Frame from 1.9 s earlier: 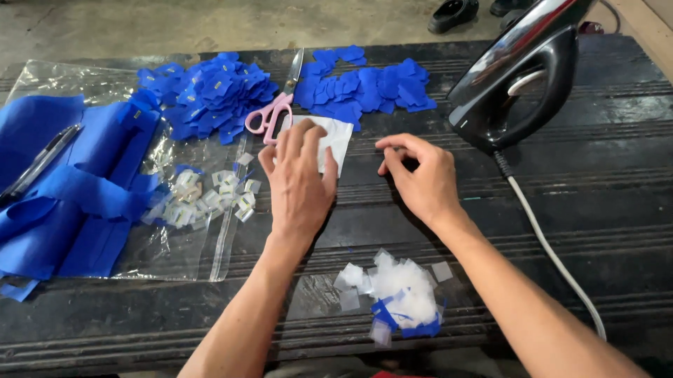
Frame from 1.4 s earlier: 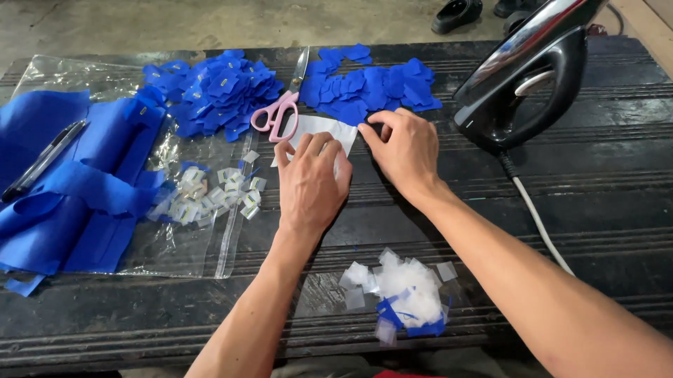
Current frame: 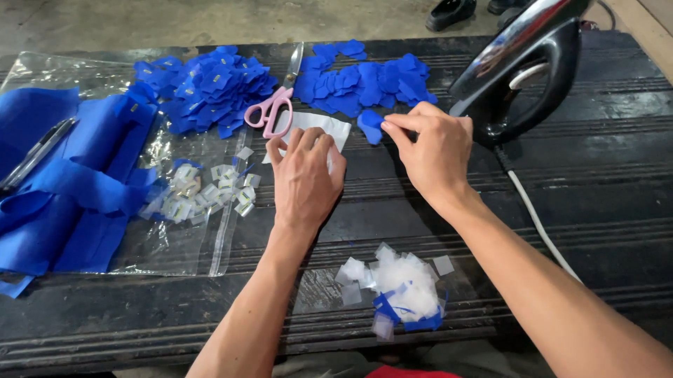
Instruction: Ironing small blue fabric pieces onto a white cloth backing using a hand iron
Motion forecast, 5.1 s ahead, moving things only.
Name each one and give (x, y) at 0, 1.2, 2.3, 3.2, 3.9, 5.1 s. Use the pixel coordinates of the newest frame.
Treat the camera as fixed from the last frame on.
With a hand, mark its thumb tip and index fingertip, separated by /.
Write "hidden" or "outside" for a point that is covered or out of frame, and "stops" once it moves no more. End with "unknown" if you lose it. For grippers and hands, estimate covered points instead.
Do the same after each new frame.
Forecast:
small blue fabric piece: (370, 126) (367, 155) (368, 164) (368, 163) (368, 164) (368, 158)
small clear transfer label film: hidden hidden hidden hidden (347, 145) (374, 157)
left hand: (330, 150)/(331, 148) (359, 172)/(366, 174) (337, 163)/(350, 149) (261, 181)/(245, 159) (341, 142)/(337, 119) (368, 173)/(361, 150)
right hand: (387, 124)/(383, 120) (375, 153)/(371, 150) (385, 159)/(374, 150) (383, 160)/(374, 149) (375, 166)/(374, 158) (380, 163)/(379, 155)

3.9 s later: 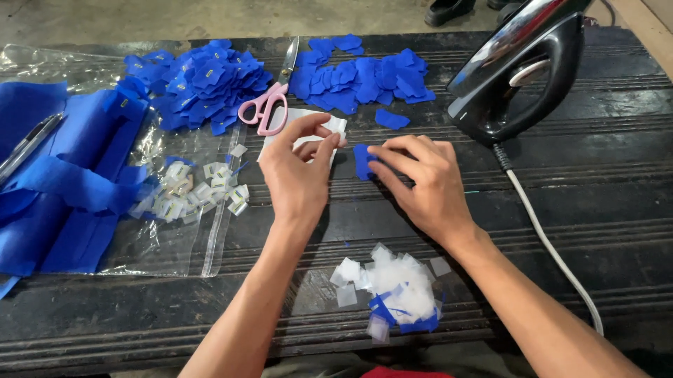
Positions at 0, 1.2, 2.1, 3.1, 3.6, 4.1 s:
small clear transfer label film: (342, 142) (370, 154) (364, 159) stops
left hand: (336, 139)/(332, 116) (364, 171)/(356, 147) (367, 175)/(357, 150) (365, 175)/(356, 150) (364, 174)/(356, 148) (328, 156)/(314, 144)
right hand: (371, 164)/(370, 155) (376, 161)/(375, 152) (366, 163)/(363, 145) (366, 163)/(363, 142) (366, 165)/(367, 139) (376, 140)/(380, 121)

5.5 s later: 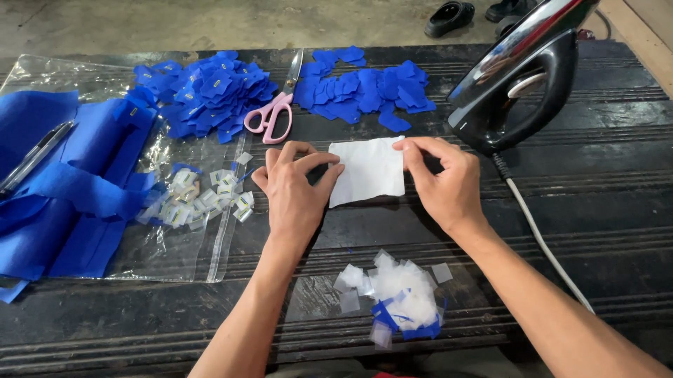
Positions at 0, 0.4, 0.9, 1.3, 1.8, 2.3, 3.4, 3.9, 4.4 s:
black electric iron: (513, 80) (513, 80) (513, 80) (513, 80) (518, 75) (451, 103) (448, 178) (446, 177) (442, 174)
left hand: (339, 170)/(336, 164) (340, 171)/(337, 164) (361, 181)/(353, 160) (360, 182)/(351, 160) (358, 175)/(354, 161) (364, 185)/(351, 162) stops
right hand: (405, 145)/(396, 147) (382, 179)/(385, 164) (382, 181)/(386, 164) (438, 133)/(452, 119) (541, 95)/(547, 100) (469, 83)/(479, 87) (430, 166)/(460, 148) (429, 166)/(457, 141) (428, 162)/(456, 137)

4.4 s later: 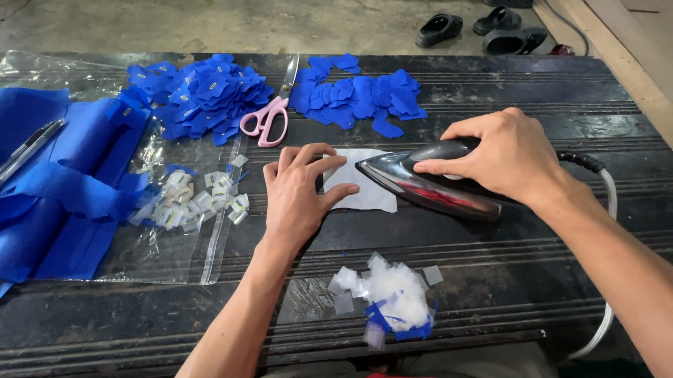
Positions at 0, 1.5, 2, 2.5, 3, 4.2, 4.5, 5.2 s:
black electric iron: (434, 180) (479, 96) (491, 82) (490, 85) stops
white cloth square: (360, 180) (360, 179) (360, 179) (361, 179) (362, 176) (351, 146) (324, 149) (305, 142)
left hand: (359, 189)/(346, 164) (359, 190)/(344, 165) (358, 189)/(346, 165) (359, 188)/(347, 169) (368, 192)/(356, 158) (334, 158)/(338, 153) (309, 174)/(315, 166) (319, 160)/(309, 155)
right hand: (420, 168)/(447, 144) (498, 77)/(516, 88) (521, 68)/(525, 85) (518, 78)/(520, 101) (453, 144)/(462, 154) (376, 181)/(367, 174) stops

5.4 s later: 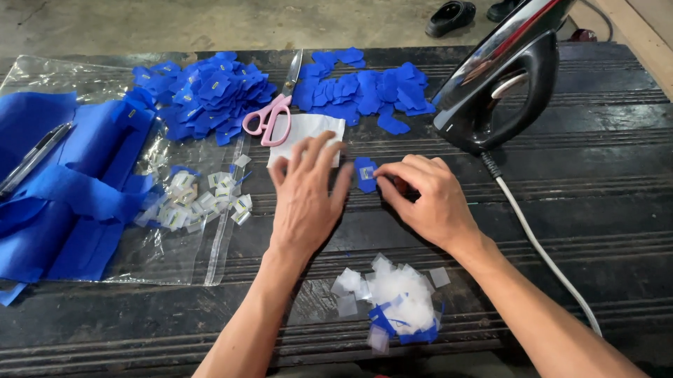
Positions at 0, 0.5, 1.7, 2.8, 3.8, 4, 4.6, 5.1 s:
small clear transfer label film: (366, 173) (368, 172) (369, 176) (383, 178) (390, 249) stops
left hand: (350, 166)/(343, 145) (364, 186)/(356, 164) (361, 189)/(359, 165) (362, 188)/(359, 165) (357, 180)/(362, 169) (361, 182)/(354, 140) (351, 176)/(343, 131) (360, 183)/(347, 134)
right hand: (378, 179)/(376, 174) (370, 174)/(372, 162) (373, 178)/(372, 171) (387, 174)/(391, 174) (370, 169)/(364, 140) (366, 161)/(370, 139) (366, 177)/(370, 151) (363, 180)/(367, 155)

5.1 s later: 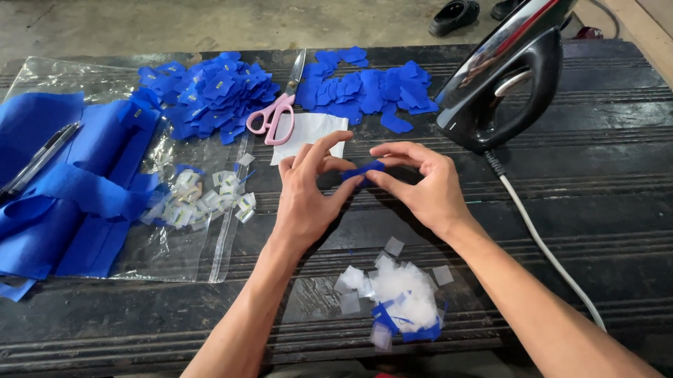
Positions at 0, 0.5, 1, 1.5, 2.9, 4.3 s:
small blue fabric piece: (395, 123) (395, 123) (395, 123) (395, 123) (388, 125) (366, 170)
left hand: (363, 181)/(350, 132) (358, 174)/(349, 133) (355, 170)/(348, 137) (350, 168)/(349, 159) (349, 161)/(350, 144) (340, 161)/(342, 150)
right hand: (366, 177)/(369, 152) (368, 172)/(369, 153) (369, 172)/(371, 149) (374, 164)/(376, 149) (365, 162)/(380, 131) (371, 174)/(372, 166)

